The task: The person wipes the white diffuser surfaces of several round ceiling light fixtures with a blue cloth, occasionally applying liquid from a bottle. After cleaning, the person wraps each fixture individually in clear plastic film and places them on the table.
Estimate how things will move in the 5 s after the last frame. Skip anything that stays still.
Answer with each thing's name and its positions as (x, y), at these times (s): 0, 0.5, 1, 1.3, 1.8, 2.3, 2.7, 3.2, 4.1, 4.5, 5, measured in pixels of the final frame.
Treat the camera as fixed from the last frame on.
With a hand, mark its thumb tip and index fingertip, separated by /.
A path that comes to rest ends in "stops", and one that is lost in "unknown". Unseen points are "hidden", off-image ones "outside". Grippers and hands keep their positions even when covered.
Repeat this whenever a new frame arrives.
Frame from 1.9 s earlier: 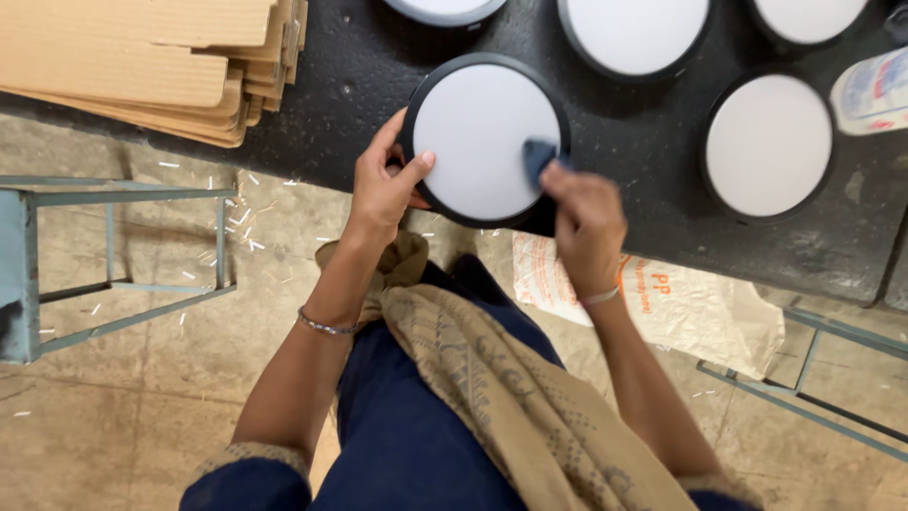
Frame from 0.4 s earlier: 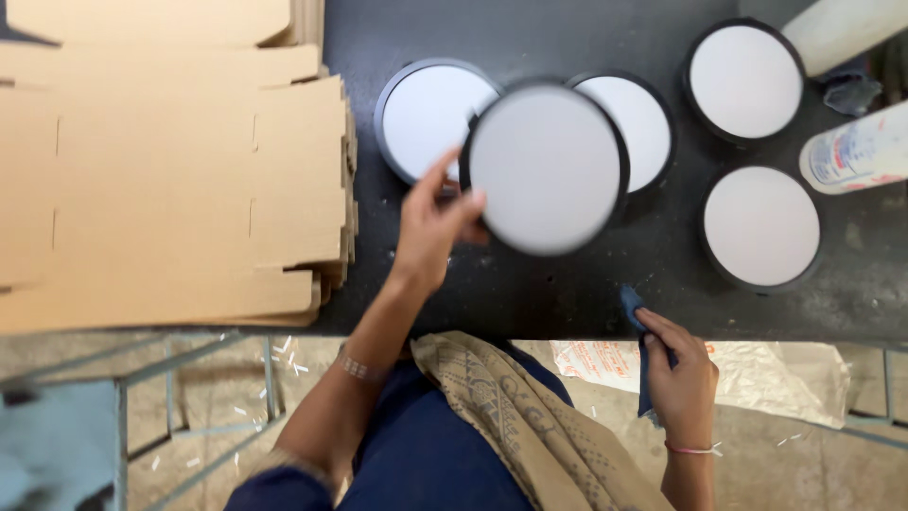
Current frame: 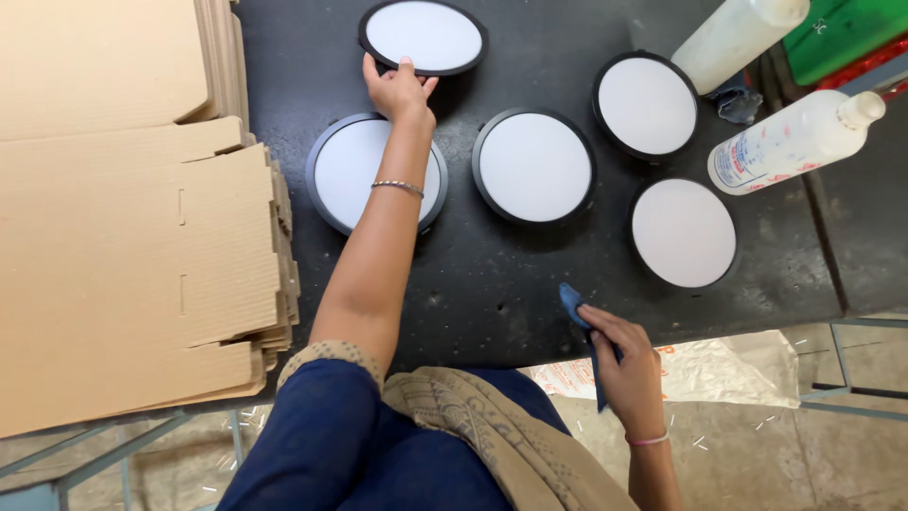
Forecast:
round black-rimmed light fixture: (423, 37) (448, 53) stops
round black-rimmed light fixture: (533, 166) (537, 171) (527, 219) (525, 221) (530, 216) stops
blue cloth: (577, 311) (591, 246) (498, 234) (569, 175) (481, 164) (472, 175) (481, 166) (464, 190) (516, 268) (587, 189) (497, 150)
left hand: (409, 55)/(371, 45) (495, 199)/(465, 172) (490, 266)/(459, 227) (493, 266)/(461, 226) (497, 268)/(465, 221) stops
right hand: (596, 332)/(584, 309) (612, 264)/(598, 245) (517, 267)/(496, 244) (575, 202)/(564, 180) (502, 196)/(482, 175) (495, 205)/(474, 196) (497, 203)/(477, 189) (495, 219)/(469, 204) (541, 302)/(518, 287) (601, 219)/(585, 206) (519, 184)/(496, 168)

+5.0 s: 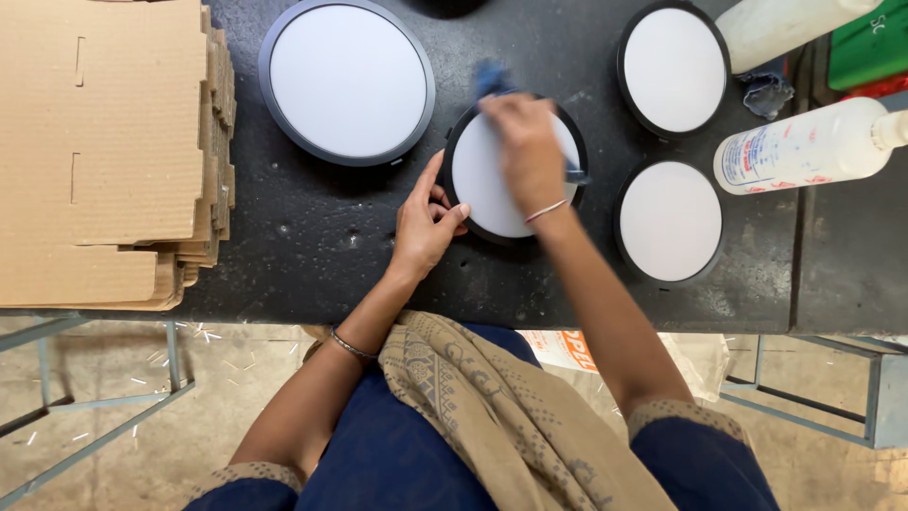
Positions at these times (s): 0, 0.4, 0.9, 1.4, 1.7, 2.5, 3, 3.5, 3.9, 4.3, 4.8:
round black-rimmed light fixture: (515, 170) (514, 167) (517, 167) (516, 167) (517, 168) (541, 70) (562, 57) stops
round black-rimmed light fixture: (348, 81) (348, 81) (348, 81) (348, 81) (348, 81) (348, 81) (348, 81) (350, 84) (391, 138) (500, 215) (565, 228)
blue cloth: (492, 81) (554, 102) (519, 226) (506, 87) (579, 175) (523, 223) (524, 215) (533, 207) (628, 214) (568, 224) (627, 257)
left hand: (467, 211)/(442, 153) (465, 209)/(441, 152) (456, 193)/(440, 153) (452, 199)/(436, 153) (452, 199)/(435, 155) (504, 115)/(473, 87) (498, 155)/(484, 112) (302, 131)/(248, 88) (336, 185)/(294, 129) (434, 235)/(420, 181) (502, 247)/(491, 199)
right hand: (509, 128)/(487, 104) (555, 144)/(538, 117) (533, 258)/(512, 236) (516, 130)/(499, 107) (576, 213)/(566, 187) (536, 251)/(527, 231) (540, 243)/(532, 224) (549, 234)/(540, 215) (631, 240)/(633, 218) (577, 226)/(584, 194) (638, 256)/(636, 232)

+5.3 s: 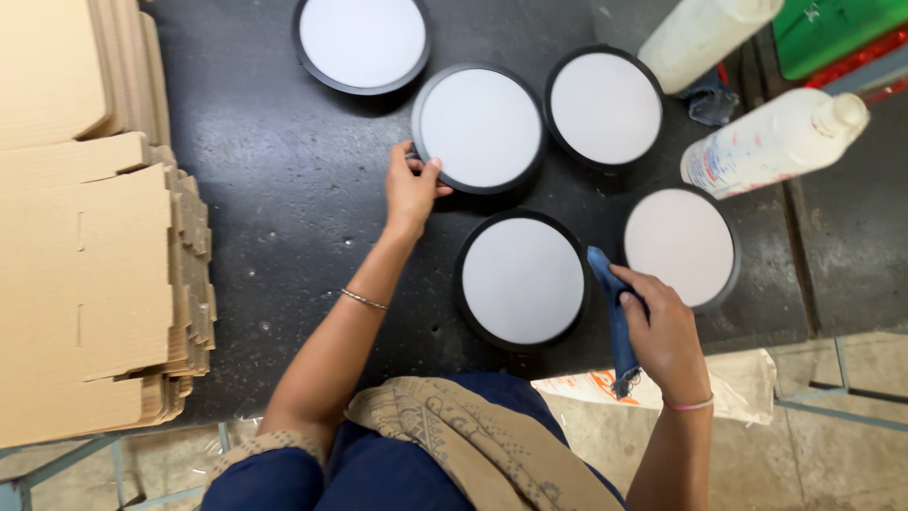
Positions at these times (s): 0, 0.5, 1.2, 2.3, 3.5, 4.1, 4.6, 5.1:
round black-rimmed light fixture: (362, 38) (362, 38) (477, 4) (485, 14) stops
round black-rimmed light fixture: hidden hidden outside (346, 182) (367, 235) (371, 255) (358, 256) (359, 260)
blue cloth: (616, 305) (619, 292) (611, 269) (437, 272) (266, 243) (370, 309) (324, 285) (295, 205)
left hand: (437, 160)/(419, 142) (432, 175)/(415, 162) (455, 38)/(425, 16) (348, 245)/(337, 247) (346, 293)/(319, 254) (333, 282)/(321, 253) (321, 295)/(304, 263) (324, 296)/(303, 265)
right hand: (627, 294)/(616, 266) (631, 281)/(624, 253) (628, 265)/(619, 238) (447, 258)/(423, 232) (302, 258)/(273, 254) (401, 335)/(375, 326) (352, 310)/(323, 298) (326, 225)/(300, 220)

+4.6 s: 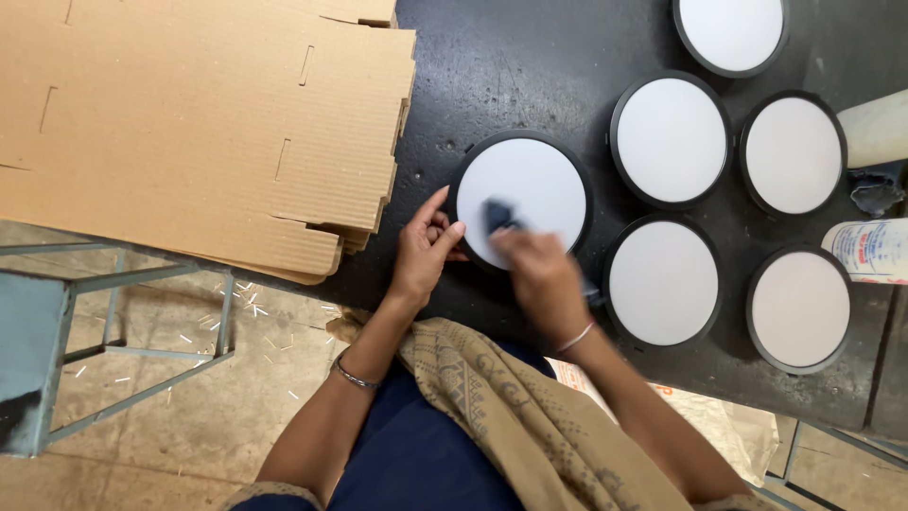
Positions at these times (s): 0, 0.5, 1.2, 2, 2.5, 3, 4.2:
round black-rimmed light fixture: (521, 202) (518, 206) (517, 203) (517, 171) (538, 48) (545, 53) (545, 53)
blue cloth: (499, 217) (491, 130) (525, 263) (511, 304) (840, 407) outside outside
white bottle with printed label: (868, 251) (868, 251) (868, 251) (868, 251) (868, 251) (868, 251) outside
left hand: (461, 223)/(449, 186) (460, 226)/(447, 187) (456, 222)/(445, 182) (441, 180)/(430, 145) (461, 78)/(440, 47) (441, 194)/(423, 159) (511, 257)/(499, 230)
right hand: (514, 251)/(496, 229) (509, 161)/(488, 146) (528, 299)/(516, 278) (522, 336)/(514, 319) (851, 402)/(871, 388) outside outside

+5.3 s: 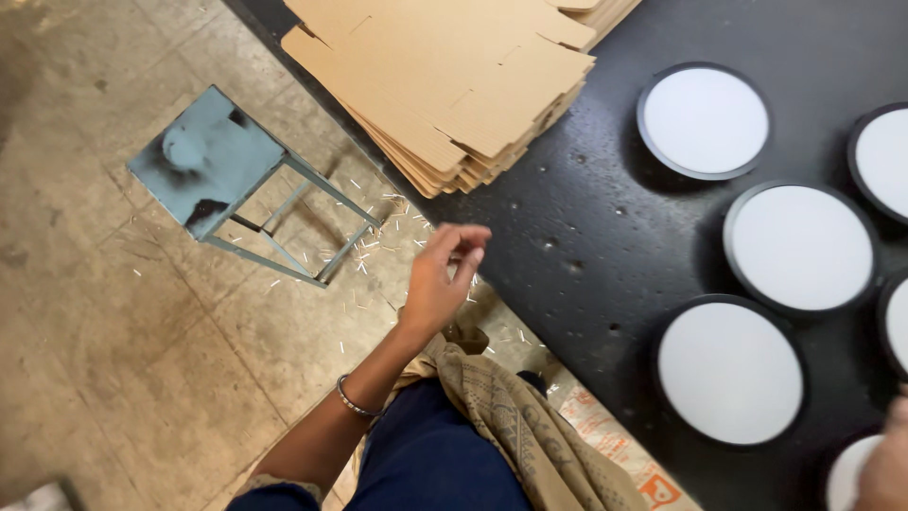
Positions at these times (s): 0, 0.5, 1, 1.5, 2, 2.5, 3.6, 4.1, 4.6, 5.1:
white sack with orange print: (621, 454) (621, 454) (621, 454) outside outside outside outside outside outside outside
clear plastic bag: hidden hidden hidden hidden hidden hidden hidden outside outside (566, 453)
left hand: (480, 251)/(484, 232) (453, 174)/(457, 141) (414, 152)/(419, 129) outside (581, 506)/outside outside/(557, 510) outside outside (665, 498)/(661, 504) (487, 385)/(497, 345)
right hand: (841, 396)/(846, 386) (557, 303)/(562, 292) (498, 408)/(500, 402) outside outside (611, 454)/(624, 452) outside outside outside (629, 503)/(642, 486)

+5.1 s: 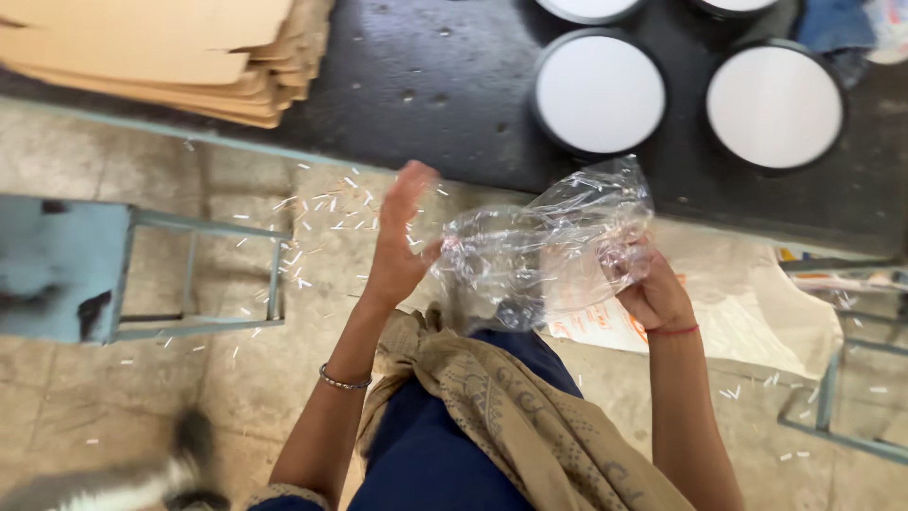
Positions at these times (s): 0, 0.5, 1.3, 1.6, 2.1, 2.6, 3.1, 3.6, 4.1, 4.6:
round black-rimmed light fixture: (599, 94) (599, 94) (599, 94) (599, 94) (600, 100) (586, 195) (562, 173) (523, 120) (483, 88) (476, 88)
clear plastic bag: (546, 244) (365, 239) (386, 122) (400, 116) (417, 115) (443, 120) (457, 82) (479, 87) stops
left hand: (447, 230)/(428, 184) (339, 250)/(346, 218) (418, 195)/(427, 158) (438, 165)/(443, 140) (473, 133)/(474, 130) (515, 136)/(543, 108) (552, 151)/(583, 122) (559, 149)/(600, 112) (580, 143)/(610, 112) (587, 139)/(616, 107)
right hand: (618, 254)/(619, 235) (510, 269)/(502, 269) (420, 200)/(419, 174) (604, 166)/(617, 153) (634, 140)/(638, 144) (652, 170)/(645, 160) (617, 147)/(606, 138) (589, 152)/(584, 134) (547, 149)/(548, 126) (542, 119)/(546, 95)

